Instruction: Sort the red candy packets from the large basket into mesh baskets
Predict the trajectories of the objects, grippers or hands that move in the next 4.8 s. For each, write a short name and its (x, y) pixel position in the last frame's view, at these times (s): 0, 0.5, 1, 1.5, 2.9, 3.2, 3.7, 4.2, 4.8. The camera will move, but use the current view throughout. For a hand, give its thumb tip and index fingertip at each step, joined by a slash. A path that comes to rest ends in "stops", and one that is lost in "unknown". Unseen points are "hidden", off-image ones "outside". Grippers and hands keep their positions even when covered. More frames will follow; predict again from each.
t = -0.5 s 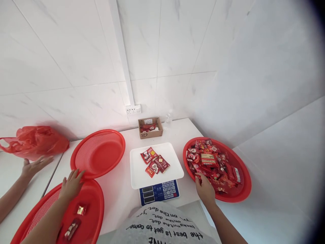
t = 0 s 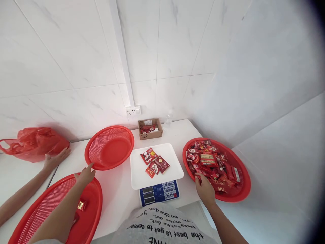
small orange-red candy packet: (151, 171) (151, 173) (134, 158) (130, 142) stops
small dark red candy packet: (155, 167) (155, 167) (155, 167) (157, 166) (113, 150) stops
maroon packet with tan square: (162, 163) (162, 163) (162, 163) (162, 163) hidden (130, 143) stops
red packet with yellow back: (149, 156) (149, 156) (149, 156) (149, 156) (149, 156) (149, 156) (147, 154) (123, 151) (122, 151)
left hand: (93, 170)/(94, 164) (151, 174)/(153, 167) (134, 155)/(134, 155) (155, 169)/(159, 163) (151, 151)/(154, 143) (141, 149)/(139, 141) (145, 156)/(146, 150) (126, 149)/(120, 143) (172, 183)/(172, 184)
right hand: (197, 177)/(195, 174) (197, 177)/(195, 174) (197, 177)/(195, 173) (197, 177)/(195, 173) (197, 177)/(195, 173) (197, 177)/(195, 173) (197, 177)/(195, 173) (198, 174)/(196, 171) (170, 185)/(165, 171)

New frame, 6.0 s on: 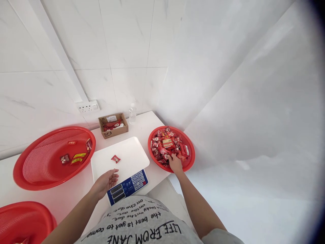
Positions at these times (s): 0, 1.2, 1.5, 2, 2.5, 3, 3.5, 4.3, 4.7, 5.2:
pink-red square packet: hidden (121, 162) (125, 163) (130, 169) (129, 166) (132, 168) (128, 172) (129, 167) (127, 168) (126, 169)
dark red packet with white emblem: hidden (141, 163) (135, 162) (130, 156) stops
left hand: (117, 169)/(118, 171) (119, 166)/(117, 165) (124, 168)/(124, 166) (128, 169)/(127, 171) (131, 171)/(131, 172) (128, 170)/(129, 174) (125, 175)/(124, 176) (126, 169)/(127, 171) (125, 169)/(126, 171) (126, 170)/(125, 173)
right hand: (169, 155)/(168, 159) (141, 163)/(141, 163) (133, 165)/(131, 165) (133, 168)/(131, 171) (132, 171)/(133, 175) (131, 177)/(133, 181) (135, 172)/(135, 172) (131, 177)/(131, 182) (137, 171)/(138, 176) (136, 171)/(137, 177)

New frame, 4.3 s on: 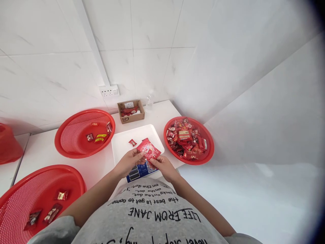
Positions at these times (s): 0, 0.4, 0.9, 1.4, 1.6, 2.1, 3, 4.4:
pink-red square packet: (148, 150) (146, 151) (145, 151) (143, 155) (145, 154) (139, 152) stops
left hand: (145, 151)/(145, 154) (144, 152)/(144, 154) (144, 153)/(143, 155) (142, 156)/(142, 145) (150, 156)/(150, 145) (145, 149)/(145, 139) (147, 165)/(145, 156) (178, 147)/(174, 144)
right hand: (150, 159)/(148, 164) (155, 155)/(154, 160) (154, 155)/(154, 160) (159, 158)/(158, 155) (161, 160)/(161, 156) (183, 153)/(181, 150) (171, 148)/(171, 139) (181, 142)/(180, 137)

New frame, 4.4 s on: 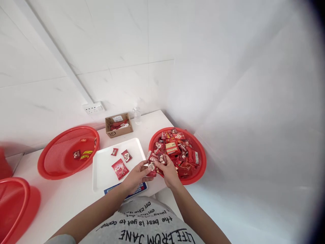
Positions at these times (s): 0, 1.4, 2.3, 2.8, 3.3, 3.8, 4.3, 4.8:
dark red packet with white lettering: (161, 159) (130, 164) (130, 164) (130, 164) (130, 164) (130, 164) (127, 160) hidden
dark red packet with white emblem: (152, 165) (101, 184) (108, 195) (106, 162) stops
red packet with round patterns: hidden (113, 190) (117, 207) (156, 164) (162, 162) stops
left hand: (152, 167)/(152, 161) (105, 185)/(110, 179) (112, 196)/(117, 185) (110, 162)/(109, 158) (127, 163)/(125, 153) (125, 167)/(126, 155) (126, 167)/(128, 154) (129, 168)/(129, 156)
right hand: (156, 160)/(158, 154) (123, 178)/(126, 177) (112, 202)/(117, 189) (150, 167)/(154, 161) (157, 164)/(162, 160) (156, 164)/(161, 161) stops

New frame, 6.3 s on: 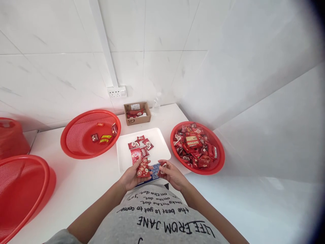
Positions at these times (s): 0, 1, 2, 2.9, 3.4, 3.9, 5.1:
red packet with round patterns: (144, 169) (151, 173) (146, 169) (148, 170) (158, 161) (160, 161) (142, 173)
small maroon candy packet: (162, 167) (160, 168) (187, 149) hidden hidden hidden hidden
left hand: (144, 159)/(149, 162) (156, 177)/(156, 177) (150, 167)/(150, 167) (152, 168)/(152, 168) (162, 160)/(161, 163) (164, 159)/(162, 162) (145, 172)/(146, 171)
right hand: (160, 167)/(159, 162) (155, 172)/(155, 166) (188, 154)/(189, 147) (189, 138)/(190, 133) (197, 140)/(193, 138) (199, 138)/(195, 137) (154, 157)/(150, 150)

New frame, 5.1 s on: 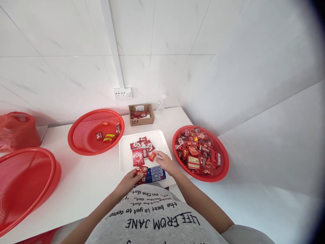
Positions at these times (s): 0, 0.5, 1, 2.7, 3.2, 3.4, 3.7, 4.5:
red mesh basket: (21, 190) (21, 190) (21, 190) (21, 190) (21, 190) (54, 165) (70, 152) (95, 132)
red mesh basket: (96, 132) (96, 132) (96, 132) (90, 140) (76, 174) (63, 203) stops
red packet with round patterns: (142, 174) (141, 173) (147, 172) (193, 162) stops
left hand: (144, 173)/(146, 172) (144, 173)/(145, 173) (152, 177)/(151, 177) (83, 157)/(79, 156) unknown
right hand: (155, 159)/(151, 152) (152, 153)/(153, 149) (145, 169)/(139, 167) (190, 157)/(187, 158) stops

